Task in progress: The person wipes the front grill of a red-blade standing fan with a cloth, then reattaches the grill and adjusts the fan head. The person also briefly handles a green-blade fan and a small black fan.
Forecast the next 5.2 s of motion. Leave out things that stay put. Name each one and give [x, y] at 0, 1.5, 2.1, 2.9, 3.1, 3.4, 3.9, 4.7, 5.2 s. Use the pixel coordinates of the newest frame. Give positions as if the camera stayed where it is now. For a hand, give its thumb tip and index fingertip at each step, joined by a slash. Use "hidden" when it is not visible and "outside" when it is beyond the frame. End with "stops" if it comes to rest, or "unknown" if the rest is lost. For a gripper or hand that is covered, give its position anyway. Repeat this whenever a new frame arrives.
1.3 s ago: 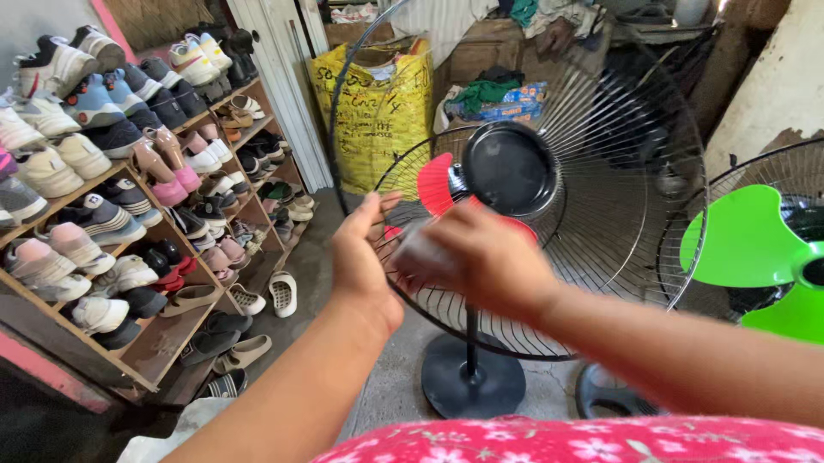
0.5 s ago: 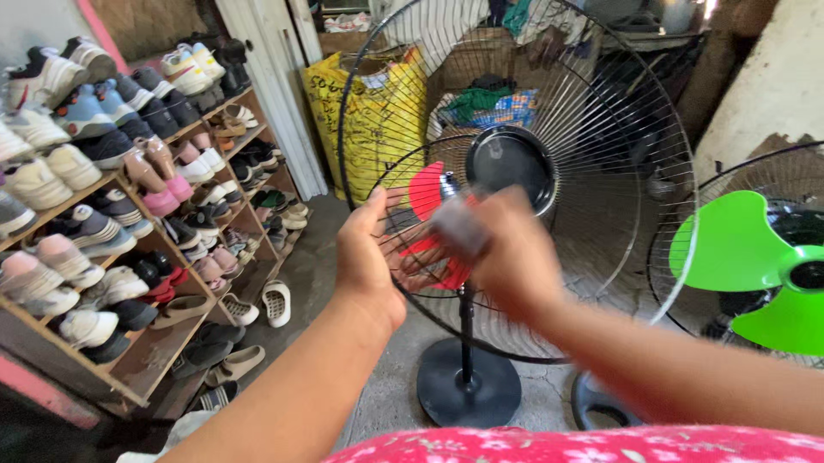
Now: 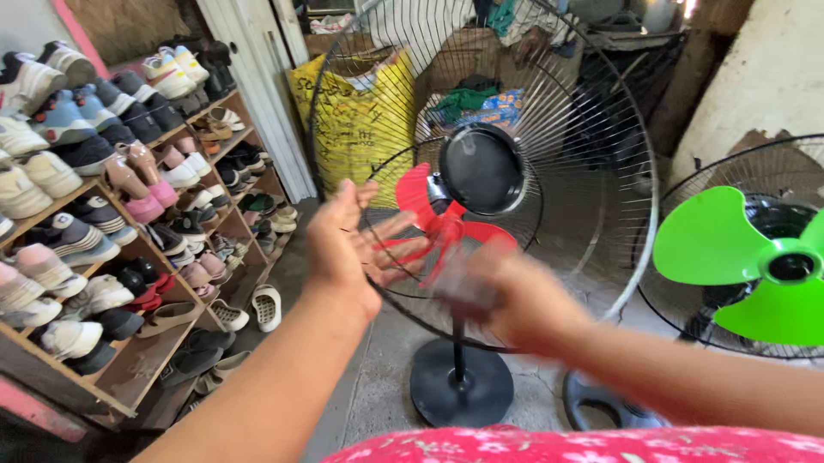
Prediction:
black wire fan grill: [483, 168] [492, 162] [463, 147] [446, 168] [493, 165] [490, 160] [502, 171] [515, 191] [544, 228]
gray cloth: [463, 286] [421, 286] [457, 302] [411, 266] [426, 276] [451, 219] [404, 229] [450, 202] [474, 167]
left hand: [342, 180]/[379, 184] [340, 169]/[377, 174] [313, 154]/[349, 166] [384, 200]/[404, 200] [348, 191]/[395, 195] [345, 199]/[399, 202] [342, 200]/[392, 201] [355, 198]/[409, 210] [388, 230]/[428, 224]
right hand: [481, 298]/[459, 260] [424, 308]/[419, 275] [456, 347]/[432, 288] [403, 304]/[401, 247] [428, 303]/[417, 253] [448, 244]/[435, 218] [406, 252]/[415, 211] [450, 204]/[443, 170] [469, 174]/[476, 146]

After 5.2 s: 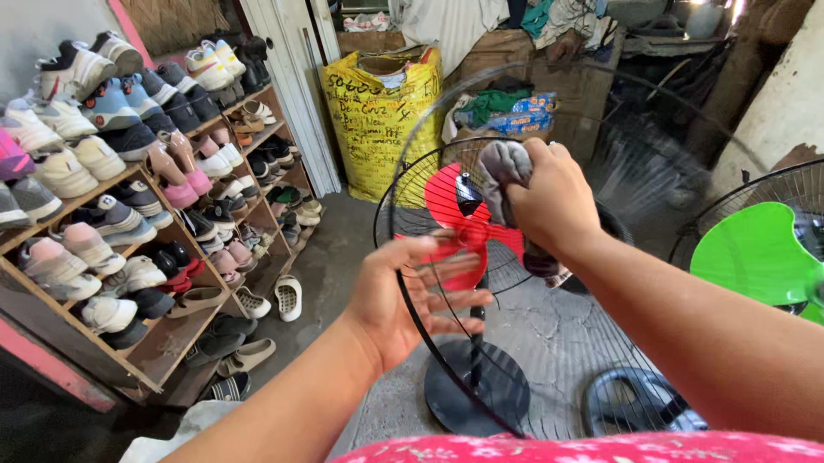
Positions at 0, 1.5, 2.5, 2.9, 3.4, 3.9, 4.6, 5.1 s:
black wire fan grill: [582, 244] [603, 272] [603, 282] [594, 269] [536, 257] [528, 234] [560, 260] [555, 253]
gray cloth: [509, 177] [581, 75] [548, 102] [604, 107] [684, 215] [640, 344] [548, 260] [645, 225]
left hand: [423, 241]/[461, 235] [435, 299]/[459, 215] [441, 304]/[463, 223] [431, 306]/[452, 225] [386, 328]/[395, 238] [390, 325]/[383, 230] [436, 328]/[416, 244] [425, 329]/[421, 243]
right hand: [503, 185]/[511, 157] [557, 54]/[572, 47] [544, 109]/[557, 78] [589, 109]/[616, 80] [688, 202]/[720, 200] [634, 378]/[622, 344] [554, 289]/[552, 248] [651, 217]/[682, 200]

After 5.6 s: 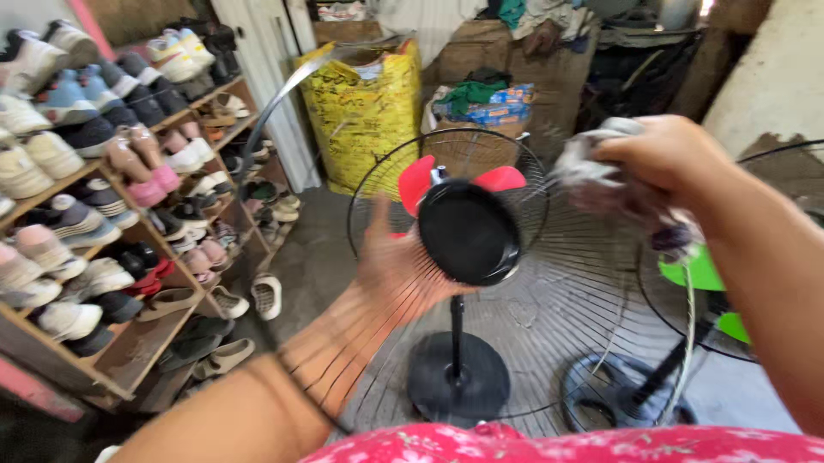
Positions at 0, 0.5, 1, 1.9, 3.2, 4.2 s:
black wire fan grill: [469, 234] [473, 226] [484, 227] [475, 228] [486, 240] [436, 209]
gray cloth: [605, 174] [488, 188] [487, 190] [546, 169] [506, 221] [599, 262]
left hand: [369, 189]/[454, 194] [418, 184]/[479, 178] [447, 187]/[499, 179] [437, 186]/[490, 185] [442, 198]/[498, 202] [392, 168]/[442, 157]
right hand: [604, 158]/[607, 160] [488, 189]/[513, 169] [487, 198]/[489, 170] [522, 165]/[522, 145] [493, 248]/[483, 209] [601, 272]/[547, 225]

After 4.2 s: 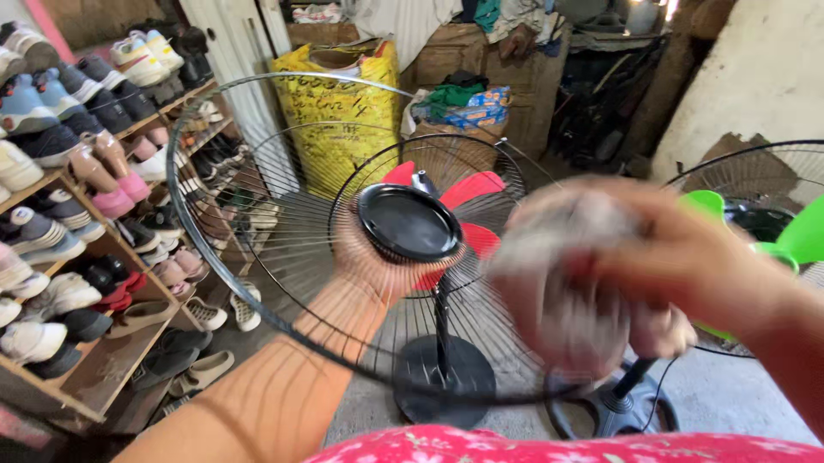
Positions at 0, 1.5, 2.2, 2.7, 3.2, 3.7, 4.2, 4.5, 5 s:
black wire fan grill: [408, 225] hidden [540, 296] [596, 322] [568, 324] [525, 280] [429, 231] [445, 265] [431, 287]
gray cloth: [566, 277] hidden [512, 137] [564, 164] [653, 170] [539, 82] [445, 184] [376, 159] [337, 141]
left hand: [361, 186]/[412, 173] [432, 70]/[470, 71] [438, 150]/[471, 182] [485, 185]/[511, 213] [453, 208]/[482, 262] [444, 191]/[487, 205] [322, 135]/[377, 144] [359, 177]/[398, 211] [317, 177]/[385, 209]

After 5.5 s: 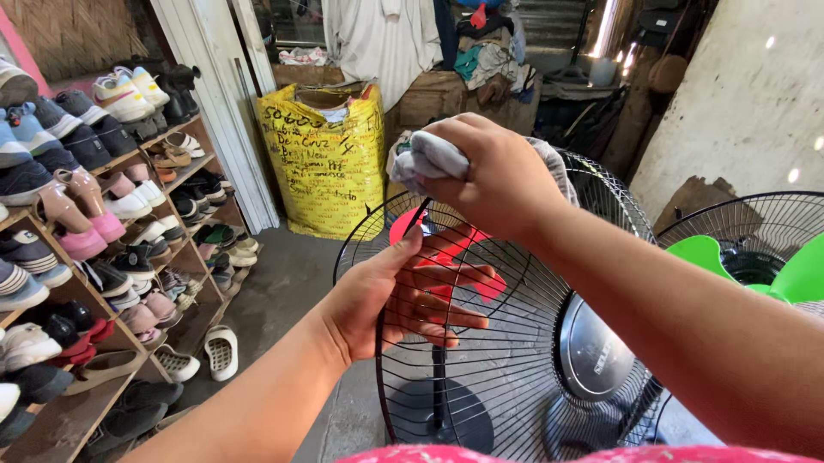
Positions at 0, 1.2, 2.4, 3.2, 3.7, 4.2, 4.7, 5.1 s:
black wire fan grill: [560, 332] [569, 306] [547, 289] [510, 243] [512, 204] [512, 173] [526, 188] [534, 214]
gray cloth: [435, 157] [585, 117] [611, 185] [507, 215] [466, 275] [535, 274] [472, 253] [560, 154]
left hand: [412, 224]/[468, 232] [401, 221]/[450, 224] [372, 229]/[421, 224] [353, 207]/[393, 188] [348, 198]/[383, 173] [349, 166]/[387, 143] [380, 173]/[418, 152] [394, 175]/[431, 155]
right hand: [436, 194]/[436, 150] [576, 143]/[586, 117] [602, 216]/[604, 186] [549, 245]/[559, 198] [517, 283]/[524, 231] [551, 304]/[563, 246] [506, 264]/[501, 200] [571, 193]/[561, 143]

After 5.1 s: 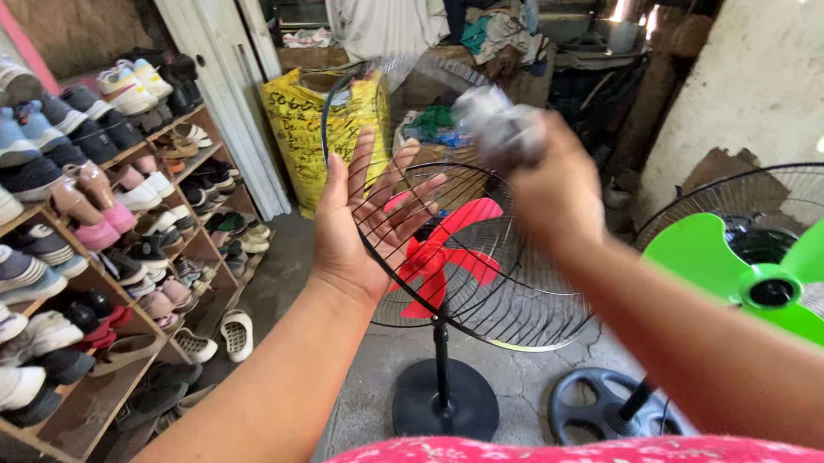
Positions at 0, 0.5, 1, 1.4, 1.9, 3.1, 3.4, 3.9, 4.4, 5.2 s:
black wire fan grill: [479, 193] [474, 187] [508, 178] [486, 184] [502, 187] [494, 167] [485, 175] [475, 169] [448, 191] [466, 196]
gray cloth: [500, 126] [579, 195] [622, 263] [655, 218] [700, 194] [467, 172] [573, 131] [563, 142] [597, 212] [507, 180]
left hand: [323, 158]/[367, 134] [315, 168]/[357, 146] [290, 175]/[330, 153] [295, 228]/[313, 220] [281, 157]/[295, 204] [323, 113]/[350, 169] [314, 124]/[337, 176] [281, 137]/[310, 187] [247, 161]/[274, 207] [284, 159]/[313, 205]
right hand: [514, 169]/[499, 114] [572, 216]/[572, 183] [653, 228]/[621, 231] [697, 185]/[675, 184] [711, 176]/[722, 168] [484, 222]/[494, 173] [551, 165]/[549, 159] [559, 175]/[552, 158] [621, 198]/[606, 155] [471, 203]/[488, 149]

